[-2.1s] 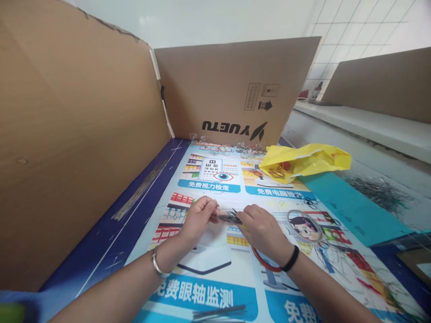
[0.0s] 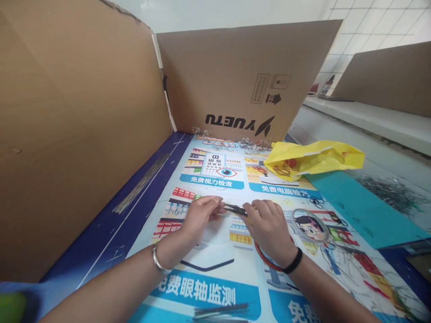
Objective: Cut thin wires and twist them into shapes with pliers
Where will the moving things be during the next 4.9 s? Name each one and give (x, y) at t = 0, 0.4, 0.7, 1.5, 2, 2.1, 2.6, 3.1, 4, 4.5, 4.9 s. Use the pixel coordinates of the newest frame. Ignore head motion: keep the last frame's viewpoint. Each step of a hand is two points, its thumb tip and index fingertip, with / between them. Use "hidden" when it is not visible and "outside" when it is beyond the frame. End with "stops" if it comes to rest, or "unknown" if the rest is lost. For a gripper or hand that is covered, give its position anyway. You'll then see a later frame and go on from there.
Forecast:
yellow-handled pliers: (240, 211) (240, 212) (240, 211) (234, 217) (231, 220) (231, 221) (231, 221) stops
left hand: (222, 198)/(224, 200) (222, 198)/(224, 199) (223, 201)/(223, 199) (223, 199)/(223, 204) (225, 203)/(225, 207) (225, 204)/(224, 208) (226, 205)/(225, 210) (226, 204)/(226, 210) (226, 202)/(225, 206) (227, 203)/(226, 207) (229, 207)/(230, 210)
right hand: (245, 213)/(244, 209) (241, 215)/(242, 212) (247, 213)/(244, 211) (244, 218)/(239, 212) (241, 220)/(235, 215) (241, 220)/(235, 215) (241, 221)/(234, 215) (240, 222)/(234, 217) (237, 222)/(237, 222) (237, 224)/(237, 223) (239, 227)/(237, 226)

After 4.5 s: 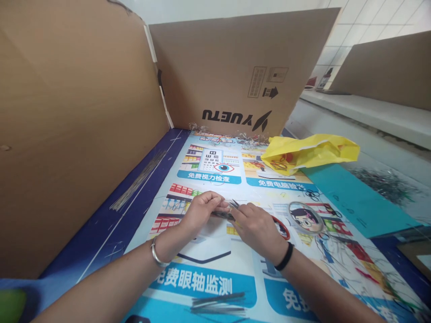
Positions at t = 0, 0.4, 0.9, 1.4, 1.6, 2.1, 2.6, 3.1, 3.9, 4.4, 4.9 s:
yellow-handled pliers: (229, 216) (229, 218) (228, 217) (225, 226) stops
thin bent wire: (225, 205) (225, 206) (221, 198) (224, 199) (227, 205) (230, 208) (231, 209) (230, 208) (231, 210) stops
left hand: (224, 197)/(223, 201) (225, 201)/(226, 204) (219, 193)/(220, 196) (220, 196)/(224, 196) (223, 199)/(227, 200) (228, 203)/(229, 207) (229, 207)/(230, 210) (227, 207)/(228, 210) (229, 212)/(231, 219) (228, 210)/(233, 216) (230, 209)/(234, 213)
right hand: (233, 218)/(234, 217) (236, 220)/(234, 220) (229, 224)/(232, 218) (224, 235)/(225, 223) (233, 214)/(230, 214) (234, 211)/(235, 215) (234, 210)/(235, 216) (234, 212)/(233, 214) (235, 214)/(234, 218) (235, 213)/(237, 218) (235, 211)/(237, 217)

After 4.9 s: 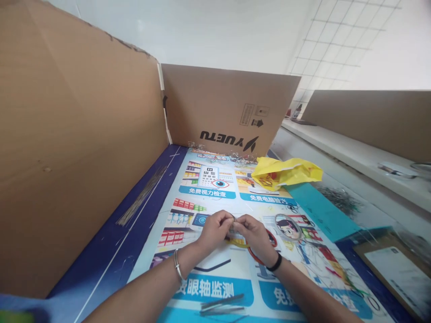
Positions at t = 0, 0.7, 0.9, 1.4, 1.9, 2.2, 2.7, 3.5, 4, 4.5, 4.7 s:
thin bent wire: (233, 222) (235, 219) (220, 209) (200, 204) (202, 205) (214, 184) hidden hidden hidden hidden hidden
thin bent wire: hidden hidden hidden hidden hidden hidden hidden (220, 217) (230, 224) (231, 230) (232, 230)
left hand: (231, 220)/(233, 224) (234, 221)/(235, 225) (217, 207)/(219, 209) (197, 206)/(197, 207) (200, 202)/(199, 206) (213, 189)/(211, 188) (218, 186)/(218, 187) (219, 213)/(219, 215) (228, 220)/(227, 224) (233, 226)/(228, 232) (232, 225)/(229, 231)

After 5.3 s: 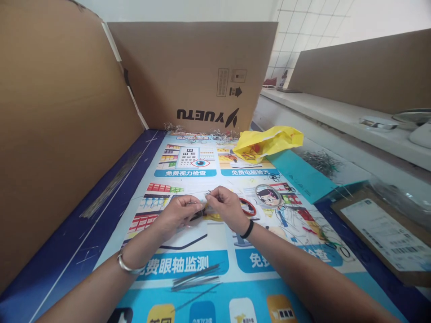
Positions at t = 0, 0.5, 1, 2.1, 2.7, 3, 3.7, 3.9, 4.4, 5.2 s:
yellow-handled pliers: (201, 214) (201, 213) (205, 197) (211, 199) (208, 203) (211, 200) (212, 196) (211, 195) (210, 196) (205, 199)
thin bent wire: (203, 207) (191, 198) (189, 194) (185, 198) (189, 201) (188, 203) (197, 204) (196, 202) (197, 204) (201, 207)
left hand: (203, 204)/(200, 209) (190, 195)/(184, 202) (188, 193)/(185, 198) (181, 199)/(178, 205) (186, 201)/(183, 207) (183, 205)/(182, 210) (192, 194)/(193, 204) (191, 193)/(192, 201) (197, 199)/(198, 203) (204, 205)/(203, 210)
right hand: (208, 197)/(211, 202) (208, 224)/(203, 208) (211, 205)/(209, 201) (208, 206)/(206, 203) (205, 210)/(203, 208) (207, 207)/(206, 205) (210, 202)/(209, 203) (212, 200)/(210, 201) (211, 201)/(209, 201) (204, 205)/(205, 206)

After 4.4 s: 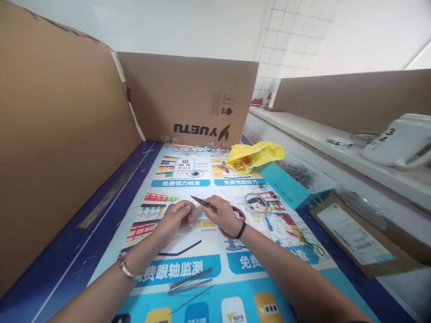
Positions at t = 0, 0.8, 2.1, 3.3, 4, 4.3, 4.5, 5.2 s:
thin bent wire: (193, 211) (197, 214) (195, 211) (198, 207) (191, 201) (196, 204) (196, 206) (191, 204)
left hand: (194, 206)/(195, 210) (200, 212)/(199, 217) (194, 206)/(194, 209) (196, 211)/(195, 203) (185, 202)/(188, 202) (188, 207)/(195, 204) (190, 206)/(194, 207) (186, 203)/(189, 206)

